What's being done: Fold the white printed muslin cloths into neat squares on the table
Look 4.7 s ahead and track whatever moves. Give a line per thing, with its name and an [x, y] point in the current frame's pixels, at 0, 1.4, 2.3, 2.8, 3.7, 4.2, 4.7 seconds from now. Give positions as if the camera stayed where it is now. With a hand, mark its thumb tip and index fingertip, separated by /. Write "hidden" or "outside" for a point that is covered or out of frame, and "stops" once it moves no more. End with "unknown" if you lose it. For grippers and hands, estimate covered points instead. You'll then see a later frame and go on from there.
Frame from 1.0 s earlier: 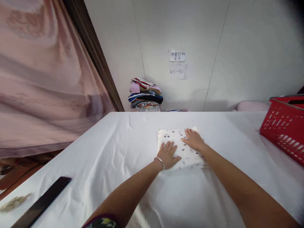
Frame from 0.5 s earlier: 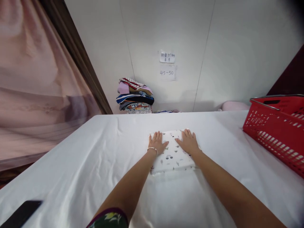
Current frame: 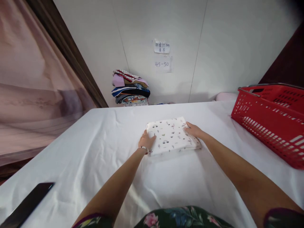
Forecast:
white printed muslin cloth: [171, 136] [158, 141] stops
left hand: [155, 136]/[147, 131] [158, 167]/[165, 158] [156, 168]/[165, 159] [157, 168]/[164, 160] [158, 168]/[165, 159] [165, 169]/[166, 160] [167, 171]/[167, 163]
right hand: [184, 127]/[184, 123] [183, 129]/[183, 135] [183, 131]/[183, 135] [182, 132]/[185, 136] [180, 131]/[183, 137] [182, 133]/[182, 135] [181, 134]/[182, 135]

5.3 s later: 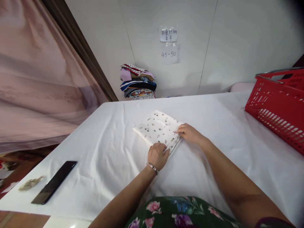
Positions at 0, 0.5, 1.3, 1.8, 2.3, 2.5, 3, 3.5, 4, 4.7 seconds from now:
left hand: [168, 150]/[166, 150] [168, 149]/[167, 152] [168, 148]/[168, 150] [168, 146]/[166, 149] [170, 148]/[168, 149] [172, 149]/[167, 148] [170, 149]/[168, 150] [169, 158]/[170, 155] [159, 162]/[162, 153] [135, 131]/[136, 127]
right hand: [180, 134]/[175, 134] [181, 134]/[176, 135] [181, 133]/[177, 136] [182, 135]/[177, 135] [182, 133]/[177, 135] [182, 134]/[178, 135] [182, 134]/[178, 136] [182, 136]/[178, 137] [167, 147]/[164, 146] [168, 159]/[160, 151]

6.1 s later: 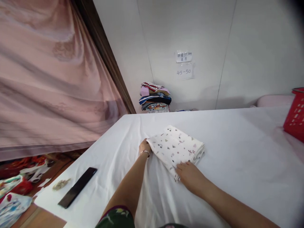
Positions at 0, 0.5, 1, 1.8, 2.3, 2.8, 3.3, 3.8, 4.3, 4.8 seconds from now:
white printed muslin cloth: [175, 149] [174, 147] [175, 147] [173, 149] [165, 155] [165, 154] [174, 146] [192, 142] [192, 143] [189, 143]
left hand: [149, 143]/[150, 141] [161, 146]/[162, 141] [175, 162]/[177, 153] [167, 177]/[177, 171] [155, 183]/[164, 171] [168, 180]/[180, 169] [167, 167]/[176, 165] [168, 157]/[177, 153] [169, 162]/[177, 155] [172, 159]/[171, 157]
right hand: [182, 175]/[176, 174] [180, 174]/[178, 174] [185, 173]/[184, 175] [199, 152]/[197, 151] [189, 171]/[193, 174] [189, 140]/[189, 132] [200, 134]/[196, 132] [221, 150]/[220, 143] [224, 152]/[221, 146] [192, 164]/[187, 155]

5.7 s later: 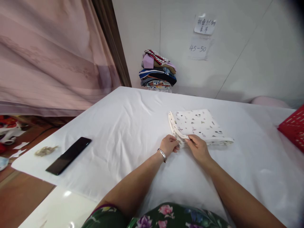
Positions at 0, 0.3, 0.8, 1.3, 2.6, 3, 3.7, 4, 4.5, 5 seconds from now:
left hand: [179, 141]/[176, 140] [180, 142]/[177, 141] [183, 142]/[178, 144] [180, 142]/[178, 144] [180, 141]/[177, 145] [178, 140]/[179, 144] [180, 142]/[179, 147] [181, 141]/[180, 147] [176, 125]/[176, 129] [173, 109]/[170, 109]
right hand: [187, 139]/[186, 140] [188, 139]/[185, 138] [189, 140]/[185, 137] [188, 143]/[182, 139] [185, 144]/[182, 136] [186, 142]/[182, 136] [186, 144]/[182, 136] [187, 142]/[183, 135] [187, 143]/[181, 138] [186, 144]/[178, 140]

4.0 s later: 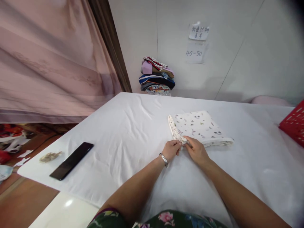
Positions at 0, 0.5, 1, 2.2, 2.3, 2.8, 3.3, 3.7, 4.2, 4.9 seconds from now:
left hand: [181, 143]/[180, 148] [176, 127]/[176, 131] [172, 112]/[170, 112] [169, 116]/[172, 113] [168, 116]/[172, 113] [168, 116]/[171, 114] [168, 117]/[172, 113] [168, 115]/[172, 113] [168, 116]/[171, 114] [184, 128]/[183, 122]
right hand: [187, 143]/[183, 137] [187, 144]/[180, 140] [186, 145]/[177, 142] [185, 144]/[178, 140] [185, 144]/[178, 141] [185, 144]/[178, 142] [184, 146]/[177, 141] [183, 147]/[177, 143] [184, 148]/[176, 144] [182, 153]/[174, 143]

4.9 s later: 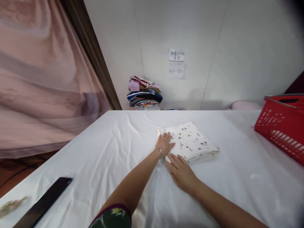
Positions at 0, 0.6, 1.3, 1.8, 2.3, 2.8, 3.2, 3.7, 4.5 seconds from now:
right hand: [173, 172]/[165, 163] [176, 135]/[175, 126] [185, 129]/[188, 124] [167, 134]/[168, 127] [179, 137]/[179, 129] [198, 137]/[197, 132] [212, 138]/[210, 141] [215, 142]/[211, 140] [217, 146]/[212, 142]

